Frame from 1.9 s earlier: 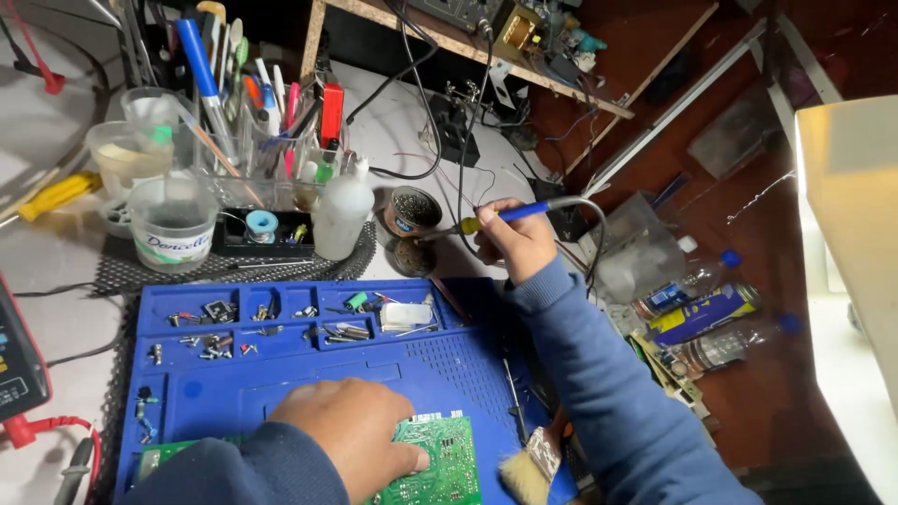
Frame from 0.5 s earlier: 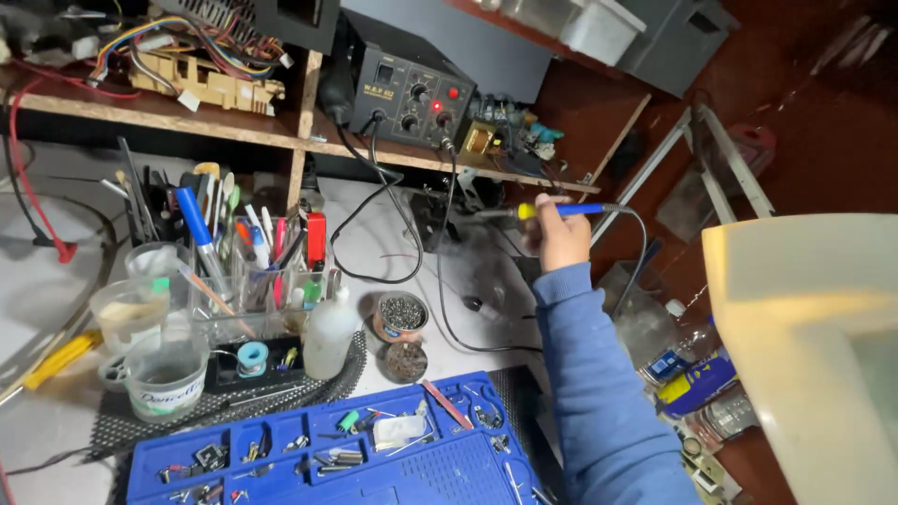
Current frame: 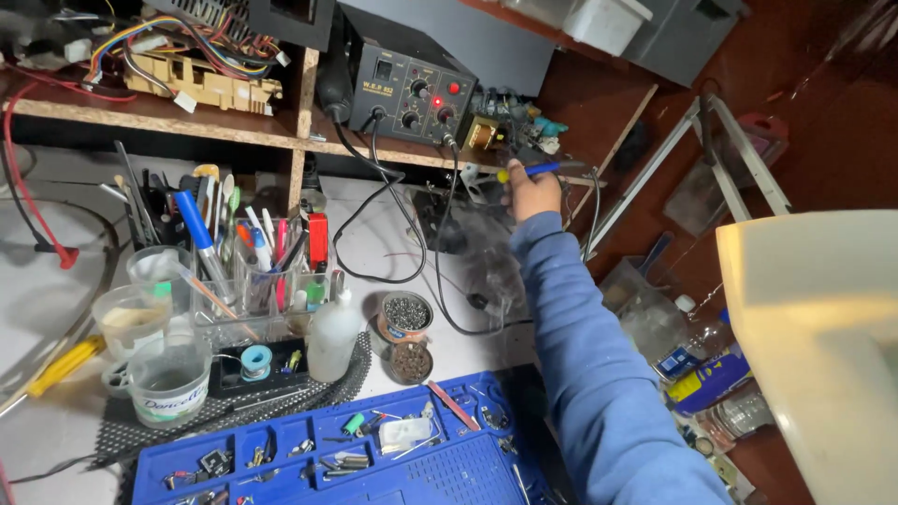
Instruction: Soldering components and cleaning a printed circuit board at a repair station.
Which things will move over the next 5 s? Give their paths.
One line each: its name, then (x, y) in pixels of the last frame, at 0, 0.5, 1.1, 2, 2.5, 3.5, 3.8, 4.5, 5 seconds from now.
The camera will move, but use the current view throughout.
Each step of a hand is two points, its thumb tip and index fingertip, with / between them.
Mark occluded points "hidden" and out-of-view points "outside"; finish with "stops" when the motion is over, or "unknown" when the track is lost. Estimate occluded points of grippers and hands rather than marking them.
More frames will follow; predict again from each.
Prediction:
blue and yellow soldering iron: (508, 175) (511, 110) hidden hidden hidden hidden hidden hidden hidden
purple toothbrush: hidden hidden (554, 334) outside outside outside (579, 430) (588, 469) (588, 469)
right hand: (512, 159)/(509, 180) (507, 91)/(506, 111) (583, 345)/(575, 321) outside/(570, 503) outside/(609, 495) outside (610, 447)/(610, 413) outside outside

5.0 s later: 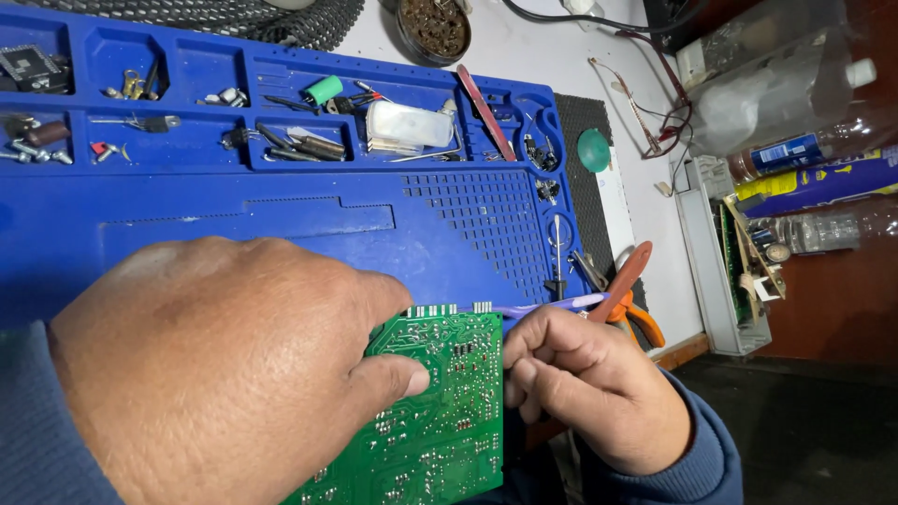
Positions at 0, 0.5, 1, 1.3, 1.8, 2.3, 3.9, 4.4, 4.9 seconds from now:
blue and yellow soldering iron: hidden hidden hidden hidden hidden hidden (512, 8) outside (570, 149)
green printed circuit board: (379, 435) (383, 429) (375, 433) (370, 432) (368, 435) (367, 434) (414, 466) (393, 455) (367, 441)
left hand: (410, 377)/(345, 377) (409, 374)/(344, 368) (409, 371)/(341, 365) (410, 370)/(354, 368) (415, 368)/(352, 354) (419, 368)/(353, 354) (414, 489)/(372, 460) unknown
right hand: (521, 369)/(510, 373) (499, 404)/(510, 405) (511, 404)/(504, 416) (500, 417)/(510, 429) (501, 447)/(515, 450) (508, 455)/(518, 464) (538, 92)/(534, 112) outside unknown

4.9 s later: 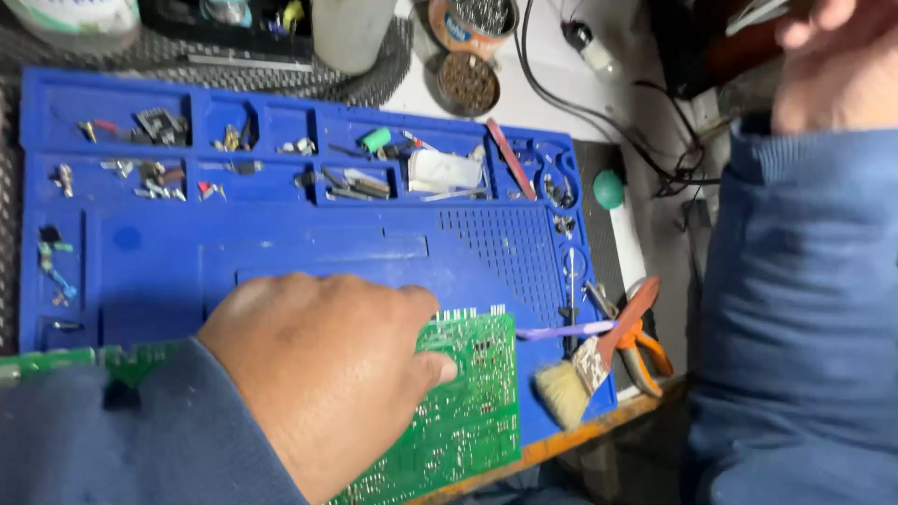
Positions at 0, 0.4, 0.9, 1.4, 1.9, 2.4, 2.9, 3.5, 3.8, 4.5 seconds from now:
blue and yellow soldering iron: (618, 168) (678, 504) (642, 490) (623, 477) (603, 476) stops
green printed circuit board: (407, 421) (350, 439) (336, 418) (346, 406) (352, 404) stops
left hand: (439, 376)/(386, 367) (423, 352)/(374, 329) (417, 333)/(377, 309) (421, 330)/(379, 303) (424, 325)/(377, 305) (426, 324)/(374, 310) stops

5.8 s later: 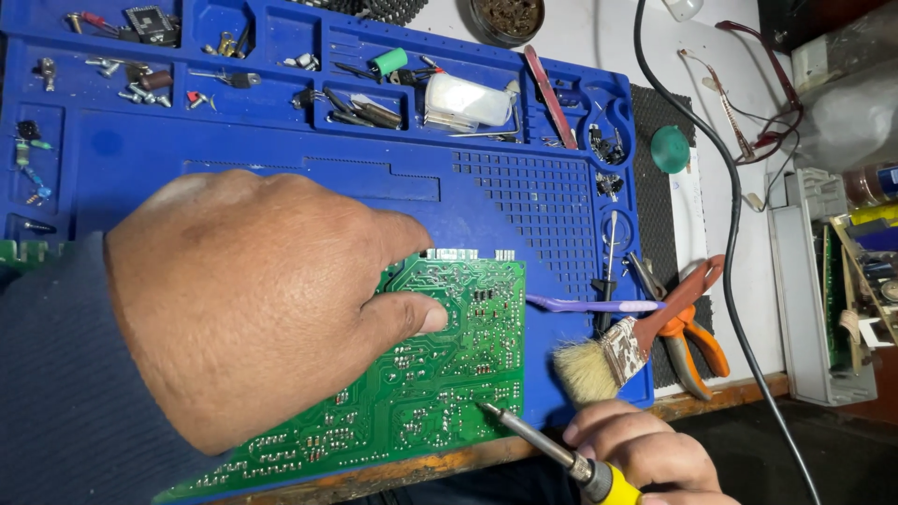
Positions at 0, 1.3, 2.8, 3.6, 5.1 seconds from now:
right hand: (650, 503)/(625, 489) (636, 498)/(610, 481) outside/(644, 496) outside/(645, 494) outside/(636, 493)

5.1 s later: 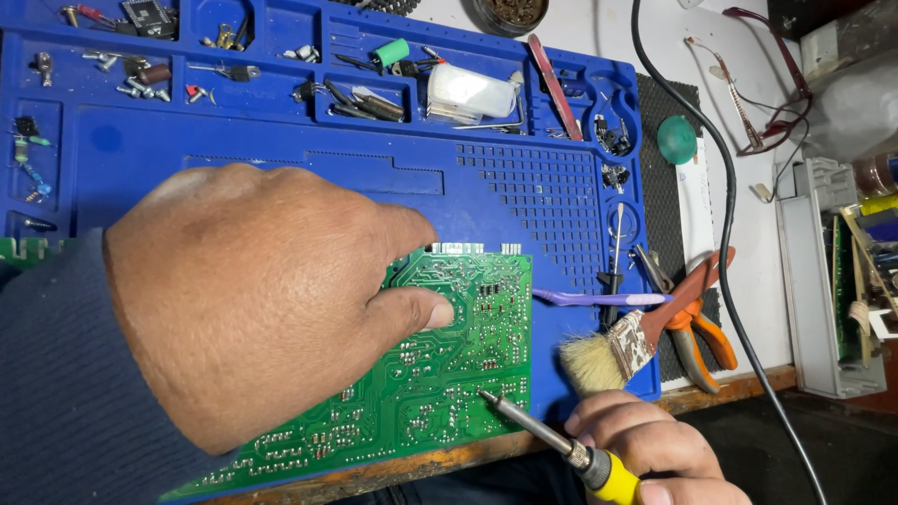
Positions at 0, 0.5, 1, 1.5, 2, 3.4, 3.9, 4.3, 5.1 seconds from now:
right hand: (649, 504)/(641, 486) (646, 502)/(619, 482) (637, 496)/(605, 476) outside/(622, 483) outside/(639, 493) stops

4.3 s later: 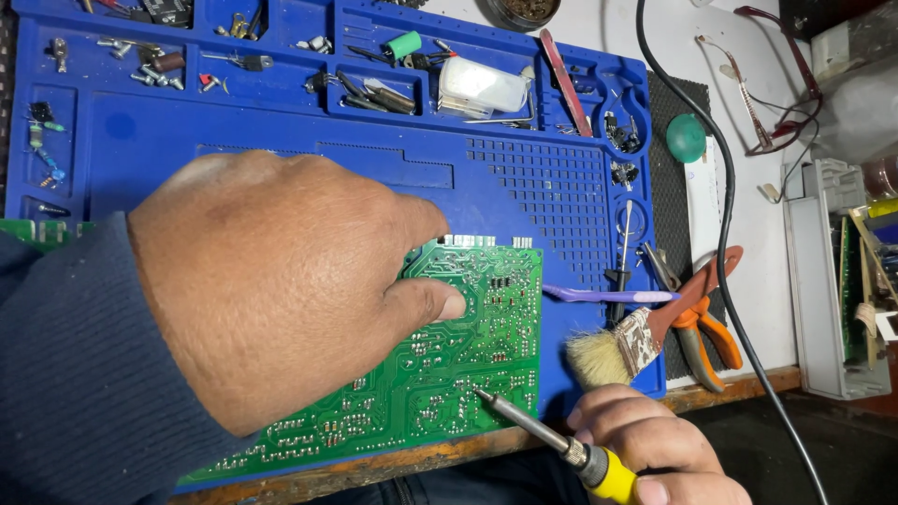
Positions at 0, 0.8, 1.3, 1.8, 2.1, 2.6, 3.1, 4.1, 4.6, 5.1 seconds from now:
blue and yellow soldering iron: (612, 476) (613, 477) (615, 477) (615, 476) (627, 485) (634, 495) (625, 494) stops
right hand: outside/(651, 489) outside/(653, 491) outside/(657, 494) outside/(655, 493) outside/(674, 499) outside/(653, 504) outside outside/(669, 501) stops

